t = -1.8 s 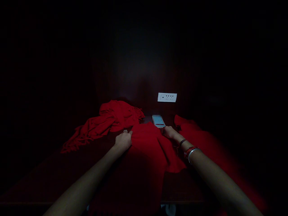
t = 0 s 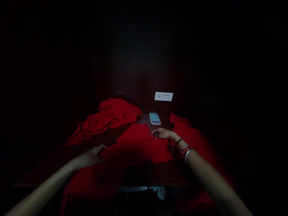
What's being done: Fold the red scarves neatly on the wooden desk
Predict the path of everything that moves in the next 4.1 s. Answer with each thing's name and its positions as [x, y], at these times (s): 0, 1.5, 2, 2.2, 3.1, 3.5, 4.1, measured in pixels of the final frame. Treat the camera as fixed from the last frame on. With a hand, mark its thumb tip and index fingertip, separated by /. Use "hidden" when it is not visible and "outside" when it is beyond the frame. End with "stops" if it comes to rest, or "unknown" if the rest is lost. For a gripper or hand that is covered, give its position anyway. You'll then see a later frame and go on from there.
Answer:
red fringed scarf: [128, 150] [135, 148] [139, 149] [138, 151] [138, 144] [136, 144] [136, 146]
right hand: [155, 137]/[151, 134] [155, 136]/[156, 133] [171, 129]/[170, 131] [175, 140]/[175, 141] [155, 130]/[155, 128] [152, 135]/[148, 132] [156, 137]/[152, 131]

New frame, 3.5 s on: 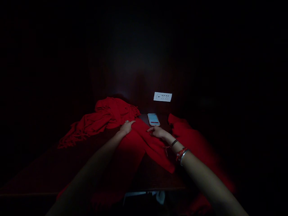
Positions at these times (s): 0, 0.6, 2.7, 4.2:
red fringed scarf: [134, 146] [134, 148] [141, 154] [135, 157]
left hand: [130, 126]/[135, 122] [136, 130]/[135, 122] [141, 134]/[139, 124] [142, 146]/[136, 133]
right hand: [151, 135]/[147, 133] [155, 138]/[151, 132] [176, 139]/[170, 130] [147, 143]/[142, 137]

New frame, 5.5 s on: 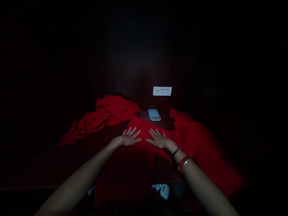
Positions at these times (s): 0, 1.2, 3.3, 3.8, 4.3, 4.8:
left hand: [142, 139]/[140, 130] [134, 130]/[129, 121] [142, 134]/[140, 127] [142, 134]/[139, 127] [140, 136]/[135, 129] [141, 138]/[133, 127]

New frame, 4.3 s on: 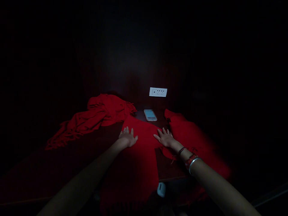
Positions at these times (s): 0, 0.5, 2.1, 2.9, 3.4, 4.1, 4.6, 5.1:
red fringed scarf: [137, 155] [136, 155] [135, 154] [130, 147] [137, 136] [141, 140] [142, 141] [145, 142]
left hand: [138, 136]/[132, 129] [140, 138]/[130, 127] [143, 140]/[136, 130] [134, 114]/[133, 111] [145, 96]/[143, 86] [154, 98]/[157, 89] [152, 98]/[150, 97] [151, 104]/[150, 103]

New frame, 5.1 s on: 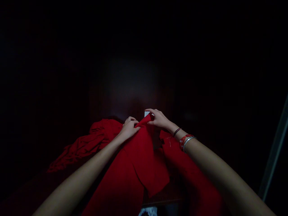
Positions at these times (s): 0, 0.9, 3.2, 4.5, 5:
red fringed scarf: [133, 163] [143, 176] [149, 170] [135, 168] [141, 165]
left hand: [139, 127]/[140, 125] [139, 144]/[137, 143] unknown
right hand: [149, 123]/[145, 111] [171, 128]/[168, 128] [175, 133]/[172, 134] unknown

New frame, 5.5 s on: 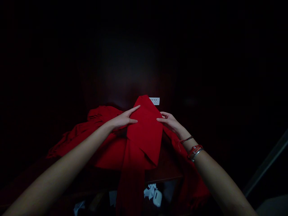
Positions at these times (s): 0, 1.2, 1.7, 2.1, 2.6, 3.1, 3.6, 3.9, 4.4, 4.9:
red fringed scarf: [140, 141] [133, 151] [129, 155] [128, 154] [132, 154] [138, 155] [141, 155] [142, 155] [142, 159] [142, 155]
left hand: [139, 122]/[140, 106] [133, 157]/[131, 143] [127, 150]/[128, 147] [122, 148]/[126, 144] [126, 154]/[129, 144] [137, 152]/[134, 143] [134, 154]/[136, 147] [132, 157]/[136, 154] [132, 162]/[136, 158] [137, 141]/[134, 133]
right hand: [156, 121]/[154, 116] [147, 160]/[148, 144] [148, 162]/[143, 155] [138, 160]/[139, 162] [152, 159]/[148, 153] [158, 145]/[152, 143] [160, 155]/[159, 143] [162, 157]/[161, 145] [165, 163]/[163, 148] [153, 146]/[149, 140]

